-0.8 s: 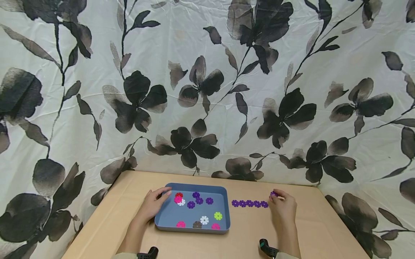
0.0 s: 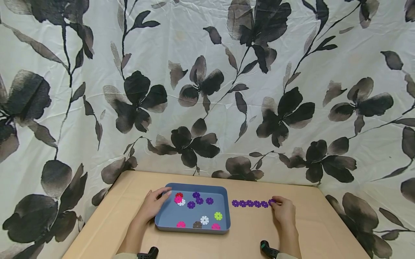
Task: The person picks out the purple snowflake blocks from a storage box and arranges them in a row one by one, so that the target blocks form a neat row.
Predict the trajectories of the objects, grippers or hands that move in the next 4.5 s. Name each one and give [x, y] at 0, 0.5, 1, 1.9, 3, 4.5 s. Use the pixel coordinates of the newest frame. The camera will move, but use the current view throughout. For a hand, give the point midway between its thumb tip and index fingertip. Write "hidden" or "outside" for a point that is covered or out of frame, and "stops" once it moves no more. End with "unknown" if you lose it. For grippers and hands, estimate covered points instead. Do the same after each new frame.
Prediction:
right hand: [273, 202] [272, 203] [267, 189] [210, 197] [206, 207] [211, 199]

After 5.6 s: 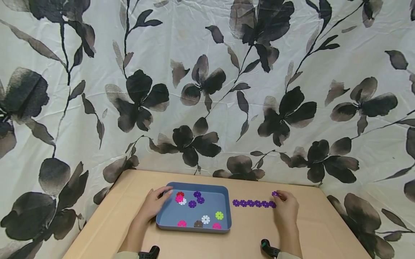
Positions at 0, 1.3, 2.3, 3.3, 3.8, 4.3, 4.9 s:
purple snowflake block: [275, 194] [278, 203] stops
right hand: [276, 195] [280, 204] [284, 198] [229, 180] [209, 189] [197, 202] [200, 204]

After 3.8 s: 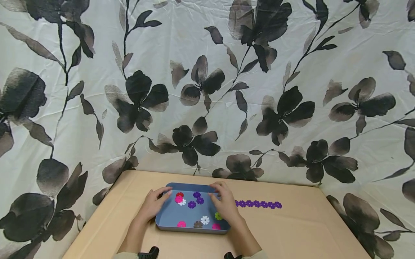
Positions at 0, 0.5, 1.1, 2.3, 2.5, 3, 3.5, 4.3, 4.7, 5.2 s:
purple snowflake block: [200, 201] [200, 202] [201, 205] [217, 193] [226, 187] [248, 183] [274, 188] [287, 201] [286, 205] [286, 208]
right hand: [207, 191] [194, 205] [198, 207] [213, 194] [224, 188] [247, 183] [274, 189] [288, 203] [287, 205] [290, 203]

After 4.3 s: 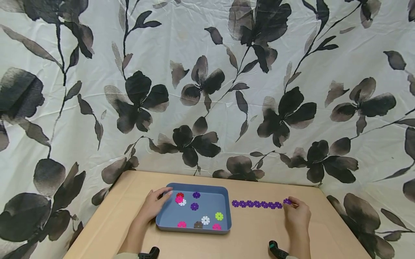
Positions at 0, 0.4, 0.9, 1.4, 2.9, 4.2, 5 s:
purple snowflake block: [195, 206] [195, 206] [195, 206] [195, 206] [195, 206] [194, 208] [202, 210]
right hand: [288, 203] [288, 205] [291, 203] [269, 182] [210, 191] [190, 213] [196, 214]

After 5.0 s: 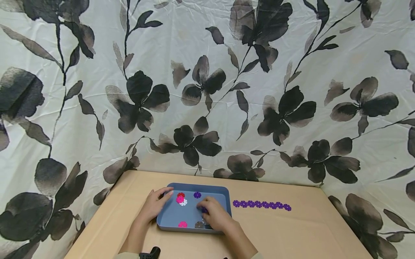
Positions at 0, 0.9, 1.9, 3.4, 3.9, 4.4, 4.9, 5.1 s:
purple snowflake block: [204, 209] [206, 209] [225, 189] [292, 201] [296, 206] stops
right hand: [198, 213] [204, 212] [222, 192] [294, 202] [298, 207] stops

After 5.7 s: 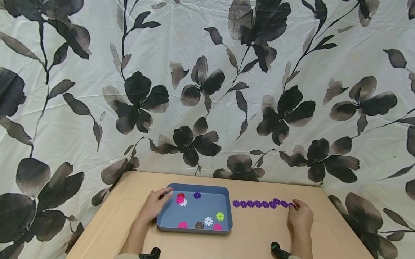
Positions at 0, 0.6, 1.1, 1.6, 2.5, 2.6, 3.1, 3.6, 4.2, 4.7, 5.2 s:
purple snowflake block: [197, 195] [197, 195] [197, 195] [196, 195] [204, 205] [205, 205] [218, 195] [246, 185] [293, 194] [300, 203] [301, 206]
right hand: [293, 204] [252, 183] [216, 189] [195, 202] [199, 207] [201, 207] [213, 196] [244, 186] [293, 194] [303, 204] [304, 207]

